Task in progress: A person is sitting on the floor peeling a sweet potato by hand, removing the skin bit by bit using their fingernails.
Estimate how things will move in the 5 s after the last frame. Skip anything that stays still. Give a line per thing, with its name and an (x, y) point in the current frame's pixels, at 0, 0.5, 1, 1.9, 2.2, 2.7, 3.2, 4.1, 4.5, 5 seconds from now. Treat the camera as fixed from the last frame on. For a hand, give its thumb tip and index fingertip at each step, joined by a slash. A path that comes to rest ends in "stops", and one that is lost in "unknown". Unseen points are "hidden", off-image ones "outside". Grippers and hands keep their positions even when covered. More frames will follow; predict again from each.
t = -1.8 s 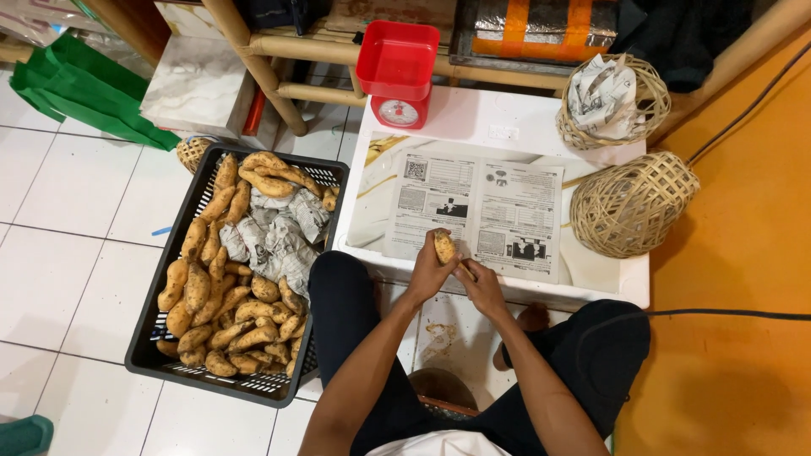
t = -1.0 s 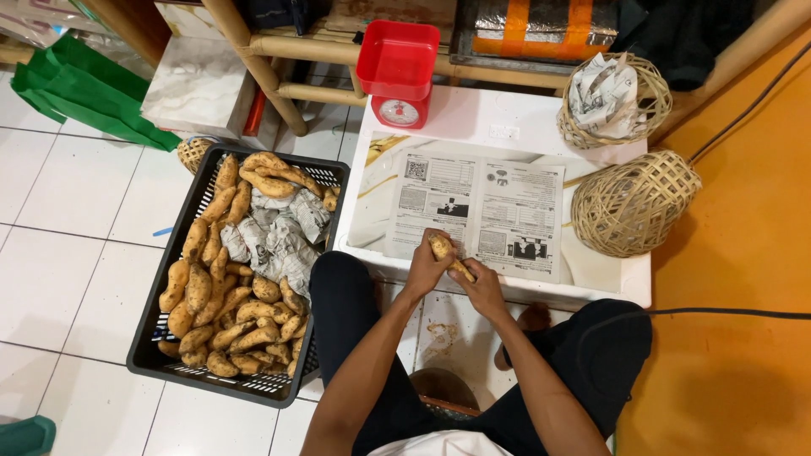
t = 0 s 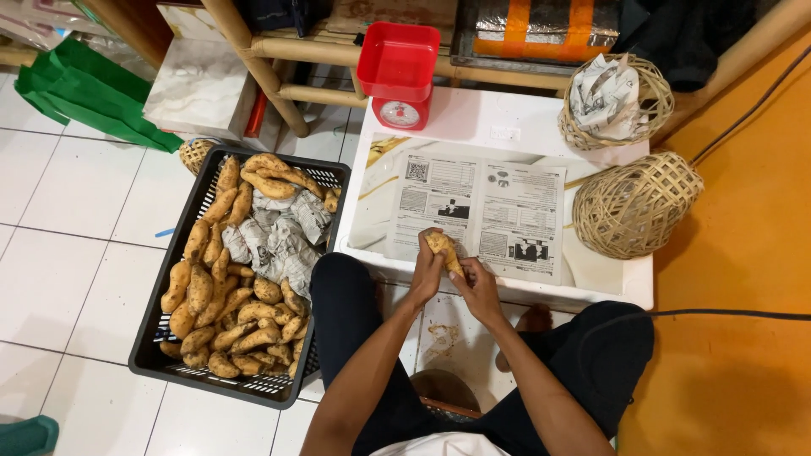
curved tan sweet potato: (447, 252) (446, 253) (445, 253) (446, 253) (446, 252) (455, 258) (457, 260) (449, 260) (449, 267) (452, 268)
left hand: (446, 249)/(443, 230) (446, 253)/(442, 228) (445, 255)/(443, 231) (441, 238)/(438, 232) (433, 236)/(437, 229) (454, 245)/(447, 233) (451, 246)/(454, 232) (440, 242)/(450, 234) (443, 243)/(458, 243) (443, 242)/(464, 245)
right hand: (452, 272)/(456, 266) (445, 276)/(452, 271) (443, 279)/(449, 271) (447, 280)/(457, 264) (450, 276)/(456, 263) (470, 262)/(464, 266) (466, 267)/(455, 262) (457, 271)/(447, 262) (459, 267)/(444, 271) (468, 261)/(447, 270)

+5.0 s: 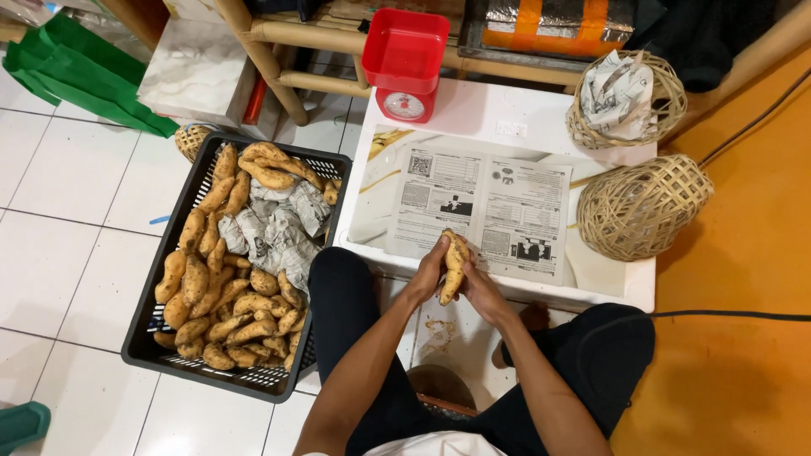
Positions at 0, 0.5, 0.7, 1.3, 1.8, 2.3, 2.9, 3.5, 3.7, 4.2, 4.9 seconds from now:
left hand: (447, 237)/(467, 240) (435, 234)/(458, 241) (454, 243)/(453, 232) (474, 260)/(448, 234) (462, 252)/(456, 228) (459, 248)/(460, 235) (453, 240)/(445, 227) (464, 250)/(461, 235) stops
right hand: (470, 257)/(449, 265) (454, 275)/(443, 275) (461, 263)/(446, 266) (453, 274)/(448, 267) (463, 262)/(453, 268) (452, 272)/(453, 271) (465, 263)/(453, 273) (469, 265)/(458, 278) (471, 265)/(458, 279) (469, 264)/(456, 278) (460, 265)/(453, 274)

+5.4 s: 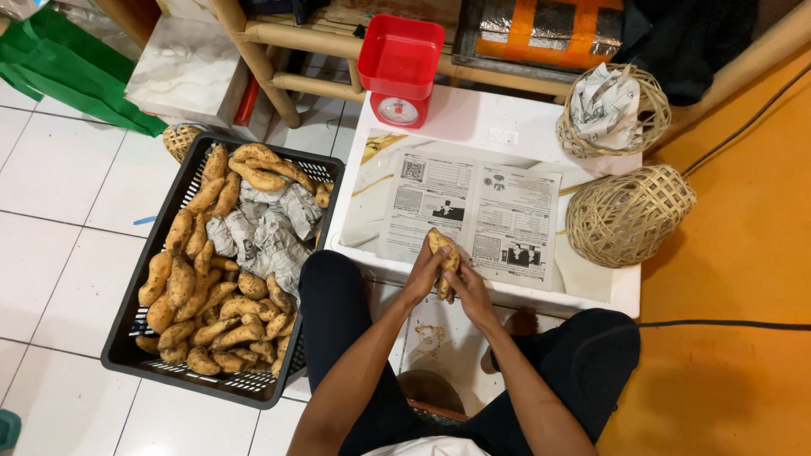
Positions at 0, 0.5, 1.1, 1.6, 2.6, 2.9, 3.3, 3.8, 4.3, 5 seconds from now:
left hand: (457, 245)/(443, 228) (466, 258)/(457, 232) (463, 254)/(453, 245) (446, 241)/(458, 244) (456, 251)/(467, 244) (462, 260)/(465, 248) (450, 242)/(465, 244) (465, 257)/(465, 249) (458, 256)/(451, 247) (452, 247)/(455, 242)
right hand: (447, 272)/(444, 273) (453, 267)/(460, 264) (448, 281)/(458, 272) (446, 282)/(456, 268) (442, 287)/(453, 276) (449, 277)/(458, 294) (463, 257)/(450, 288) (467, 262)/(454, 284) (444, 280)/(456, 274) (448, 283)/(453, 274)

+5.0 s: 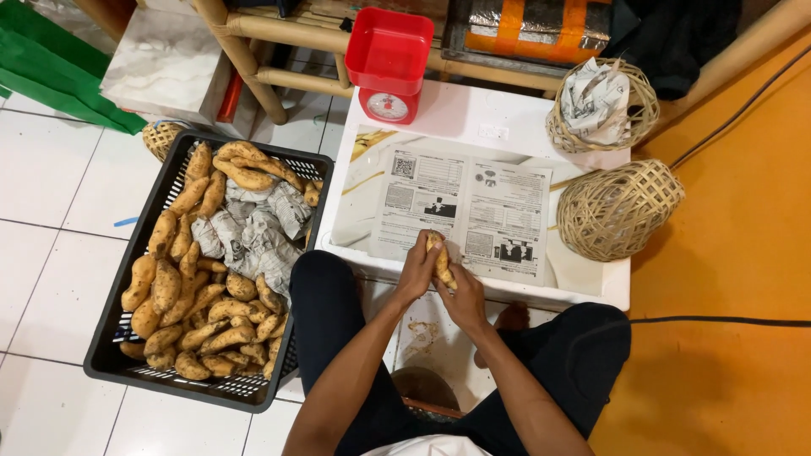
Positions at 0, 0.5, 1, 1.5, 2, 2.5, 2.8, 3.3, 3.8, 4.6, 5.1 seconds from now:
curved tan sweet potato: (441, 260) (444, 256) (439, 260) (440, 255) (428, 252) (448, 280) (442, 269) (450, 278) (446, 272) (445, 276) (433, 272)
left hand: (440, 243)/(443, 238) (449, 261)/(446, 224) (442, 245)/(442, 238) (458, 266)/(448, 231) (412, 230)/(436, 232) (439, 252)/(448, 254) (436, 237)/(451, 237) (448, 247)/(463, 247) (436, 243)/(455, 243) (440, 242)/(458, 246) (428, 237)/(446, 244)
right hand: (437, 279)/(442, 270) (438, 278)/(446, 271) (433, 280)/(440, 274) (438, 274)/(445, 268) (435, 270)/(433, 265) (451, 258)/(442, 271) (444, 263)/(439, 255) (453, 260)/(439, 268) (449, 262)/(436, 265) (455, 256)/(436, 258) (437, 274)/(432, 261)

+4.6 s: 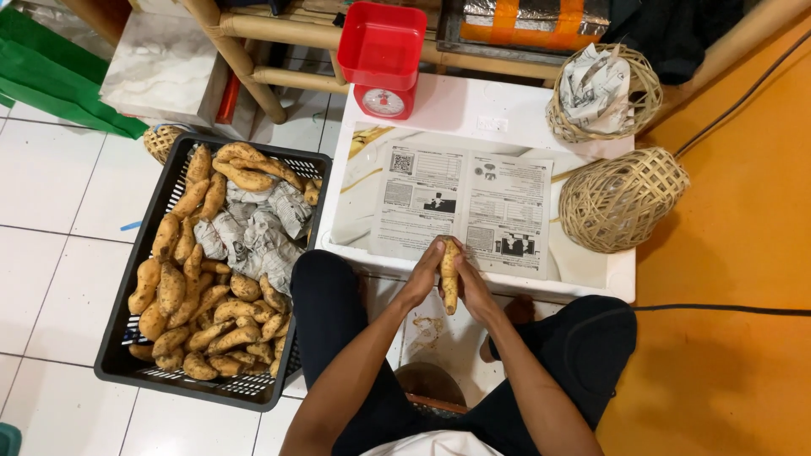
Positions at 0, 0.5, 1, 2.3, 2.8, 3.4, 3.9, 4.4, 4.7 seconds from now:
curved tan sweet potato: (449, 272) (437, 268) (435, 263) (447, 255) (449, 256) (448, 263) (441, 260) stops
left hand: (443, 237)/(462, 241) (431, 233)/(449, 240) (453, 245)/(444, 239) (473, 267)/(453, 240) (442, 244)/(444, 239) (453, 249)/(453, 240) (432, 239)/(447, 234) stops
right hand: (459, 251)/(440, 254) (442, 270)/(436, 257) (445, 271)/(443, 253) (446, 270)/(460, 245) (442, 267)/(454, 244) (453, 258)/(454, 240) (453, 260)/(446, 236) (451, 263)/(446, 239) (453, 260)/(448, 243)

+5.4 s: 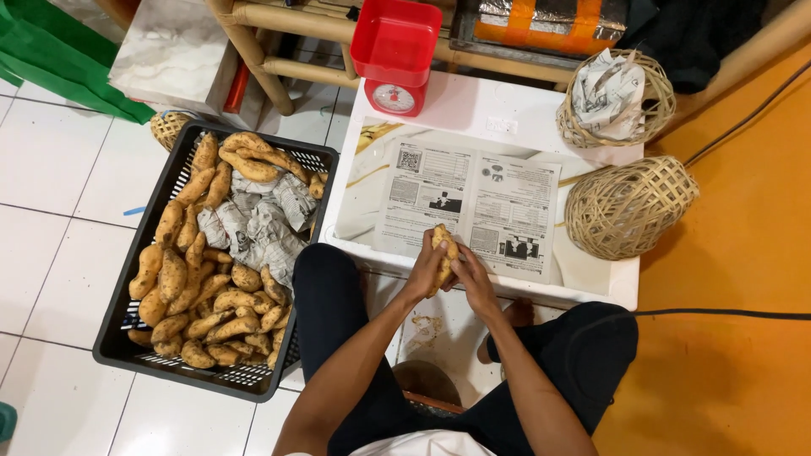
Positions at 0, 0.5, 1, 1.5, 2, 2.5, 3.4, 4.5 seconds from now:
curved tan sweet potato: (445, 255) (445, 257) (450, 255) (449, 259) (460, 250) (463, 251) (439, 259) (432, 259)
left hand: (443, 240)/(447, 234) (436, 235)/(449, 232) (457, 245)/(450, 225) (443, 236)/(448, 232) (466, 254)/(451, 237) (444, 236)/(455, 230) (436, 227)/(448, 238) (418, 221)/(433, 242)
right hand: (455, 261)/(451, 243) (459, 259)/(453, 239) (458, 259)/(459, 237) (454, 259)/(455, 238) (474, 249)/(468, 234) (477, 251)/(468, 234) (442, 277)/(440, 253) (435, 280)/(432, 259)

